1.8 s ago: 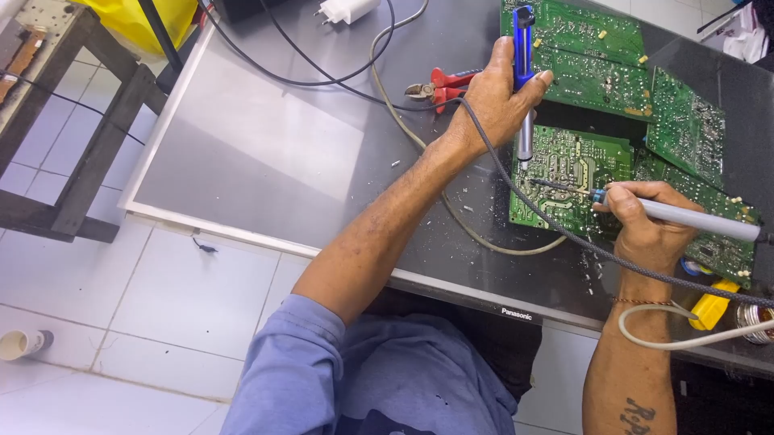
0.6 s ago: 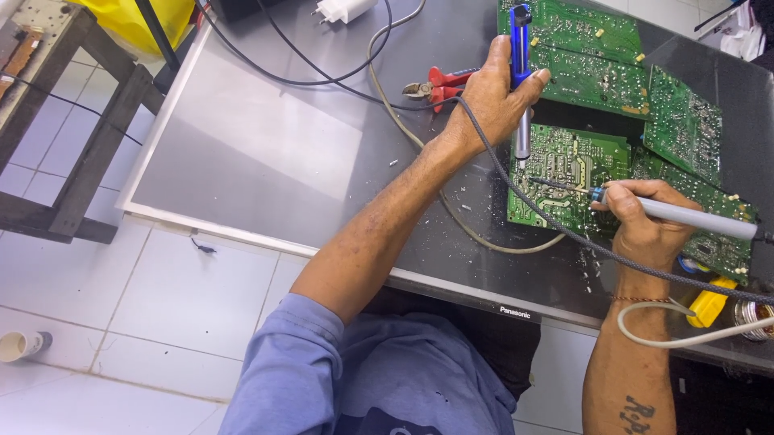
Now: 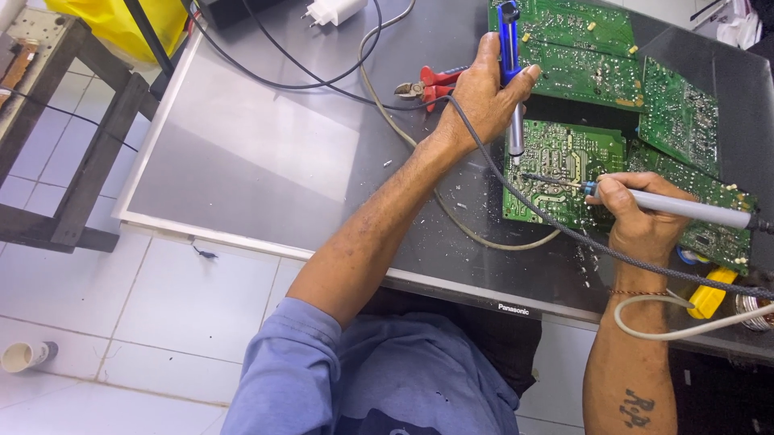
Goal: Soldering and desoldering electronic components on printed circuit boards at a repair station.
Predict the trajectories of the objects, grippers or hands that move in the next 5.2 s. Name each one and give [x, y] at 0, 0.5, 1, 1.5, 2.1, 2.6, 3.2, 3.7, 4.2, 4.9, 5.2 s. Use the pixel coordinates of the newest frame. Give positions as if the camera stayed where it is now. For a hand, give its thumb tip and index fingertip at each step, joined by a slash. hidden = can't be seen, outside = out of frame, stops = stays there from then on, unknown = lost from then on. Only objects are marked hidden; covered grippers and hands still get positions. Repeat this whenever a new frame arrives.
blue and silver desoldering pump: [513, 81] [512, 81] [516, 90] [514, 86] [511, 79] [507, 79] [510, 80] [511, 79] [514, 46] [542, 51] [532, 60]
grey soldering iron: [643, 199] [677, 193] [664, 198] [653, 202] [651, 198] [641, 195] stops
left hand: [534, 68]/[515, 59] [534, 67]/[515, 60] [537, 78]/[521, 69] [534, 71]/[515, 69] [534, 63]/[512, 64] [528, 58]/[508, 59] [531, 63]/[510, 62] [533, 63]/[513, 64] outside/[540, 13] outside [556, 23]/[554, 7]
right hand: [606, 179]/[607, 176] [650, 171]/[650, 172] [631, 177]/[630, 177] [617, 184]/[614, 180] [619, 174]/[617, 176] [604, 173]/[605, 171] stops

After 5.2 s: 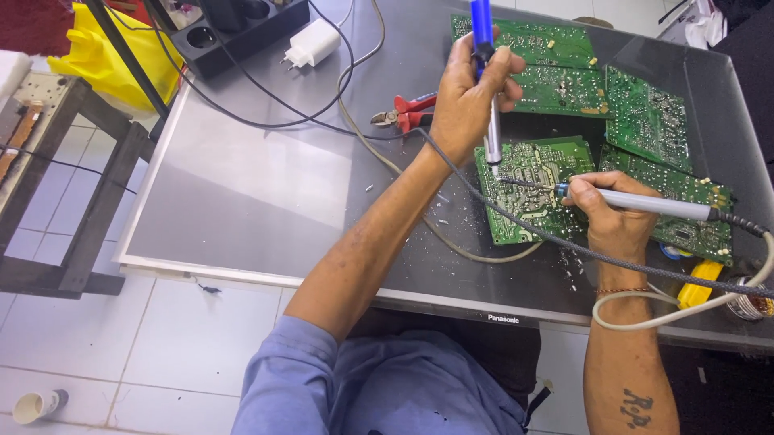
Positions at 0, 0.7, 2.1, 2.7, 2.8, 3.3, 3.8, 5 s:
blue and silver desoldering pump: [489, 85] [476, 96] [447, 81] [467, 92] [470, 92] [481, 102] stops
grey soldering iron: [612, 197] [592, 185] [612, 192] [620, 196] [618, 195] [612, 196] stops
left hand: [504, 51]/[502, 36] [472, 57]/[467, 52] [449, 43]/[438, 34] [489, 67]/[468, 59] [489, 68]/[469, 61] [498, 81]/[477, 69] [501, 85]/[485, 76] [500, 83]/[481, 78]
right hand: [577, 182]/[572, 179] [529, 178]/[575, 141] [575, 172]/[588, 146] [587, 181]/[588, 178] [586, 181]/[587, 177] [579, 182]/[580, 178] stops

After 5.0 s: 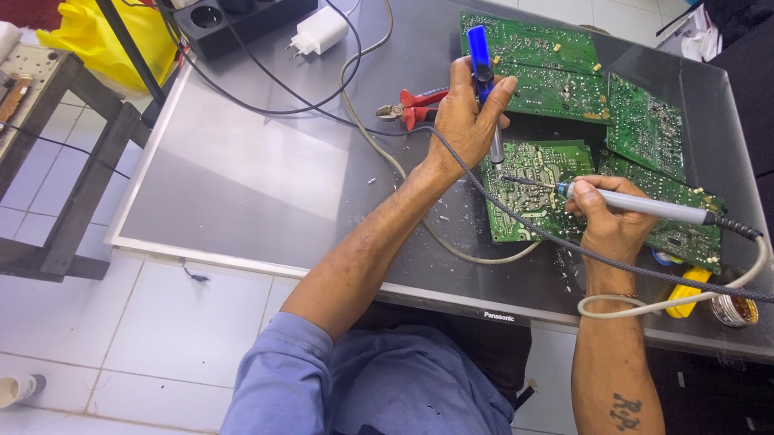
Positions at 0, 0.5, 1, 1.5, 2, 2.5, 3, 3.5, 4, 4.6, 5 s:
blue and silver desoldering pump: [489, 99] [491, 101] [493, 105] [465, 79] [456, 75] [467, 84] [464, 84] [474, 91] stops
left hand: [510, 81]/[490, 75] [513, 84]/[496, 70] [517, 89]/[498, 80] [477, 54]/[463, 49] [469, 49]/[453, 45] [485, 59]/[468, 56] [481, 60]/[462, 63] [493, 71]/[472, 74] [495, 73]/[474, 70] [492, 72]/[473, 75] [492, 72]/[475, 77]

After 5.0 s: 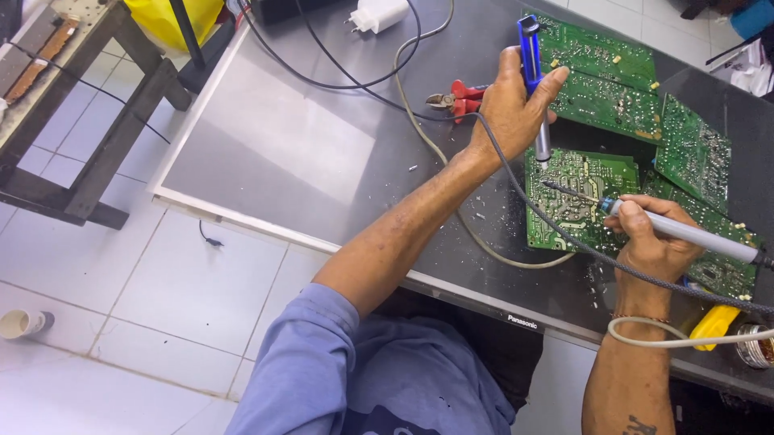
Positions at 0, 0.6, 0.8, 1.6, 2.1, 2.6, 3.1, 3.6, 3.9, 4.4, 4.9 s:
blue and silver desoldering pump: [536, 92] [537, 93] [538, 92] [541, 91] [541, 92] [541, 93] [541, 93] [541, 94] [542, 94] [541, 92] [530, 68]
left hand: [561, 71]/[539, 75] [563, 75]/[540, 77] [566, 76]/[542, 77] [569, 74]/[543, 75] [570, 74]/[545, 75] [568, 76]/[545, 76] [569, 76]/[544, 75] [569, 78]/[545, 77] [570, 77]/[545, 76] [569, 74]/[545, 71] [535, 1]/[551, 63]

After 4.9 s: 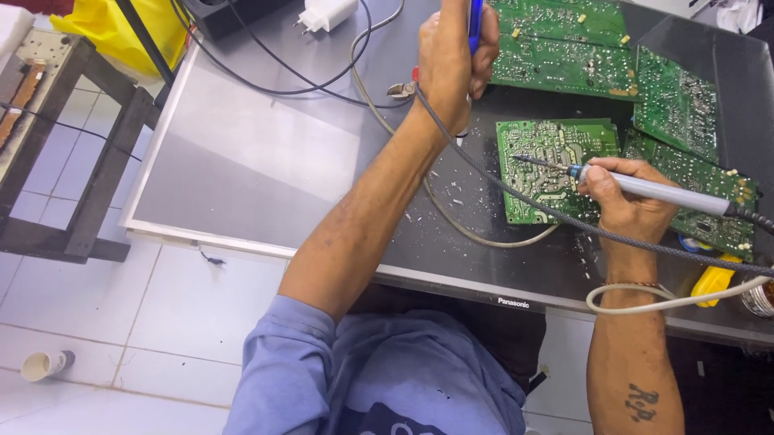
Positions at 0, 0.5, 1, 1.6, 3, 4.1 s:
blue and silver desoldering pump: [472, 48] [480, 50] [492, 64] [498, 75] [495, 87] [487, 80]
grey soldering iron: [628, 184] [627, 184] [630, 185] [628, 184] [627, 185] [645, 197]
left hand: outside/[493, 39] outside/[498, 8] [519, 55]/[501, 43] [525, 68]/[505, 58] [517, 72]/[498, 70] [507, 61]/[493, 56]
right hand: [593, 166]/[594, 161] [593, 167]/[595, 161] [596, 168]/[597, 163] [594, 167]/[596, 163] [594, 168]/[595, 162] [612, 182]/[612, 177]

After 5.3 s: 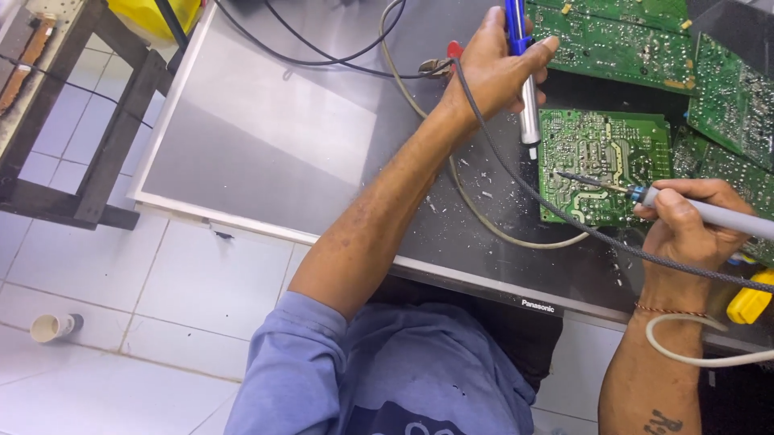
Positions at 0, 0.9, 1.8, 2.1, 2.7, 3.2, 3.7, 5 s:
blue and silver desoldering pump: [522, 63] [557, 94] [592, 96] [580, 100] [516, 134] [505, 116] [540, 83] [558, 77]
grey soldering iron: [694, 210] [698, 228] [711, 278] [743, 280] [729, 206] [728, 221] [700, 198] [712, 235]
left hand: [554, 40]/[528, 38] [592, 85]/[570, 76] [625, 95]/[607, 79] [622, 85]/[597, 75] [555, 138]/[527, 112] [546, 115]/[524, 98] [564, 45]/[548, 48] [588, 56]/[569, 43]
right hand: [662, 191]/[662, 183] [670, 209]/[670, 206] [689, 255]/[689, 249] [744, 252]/[735, 245] [715, 179]/[717, 161] [715, 201]/[719, 183] [679, 172]/[668, 184] [675, 211]/[679, 208]

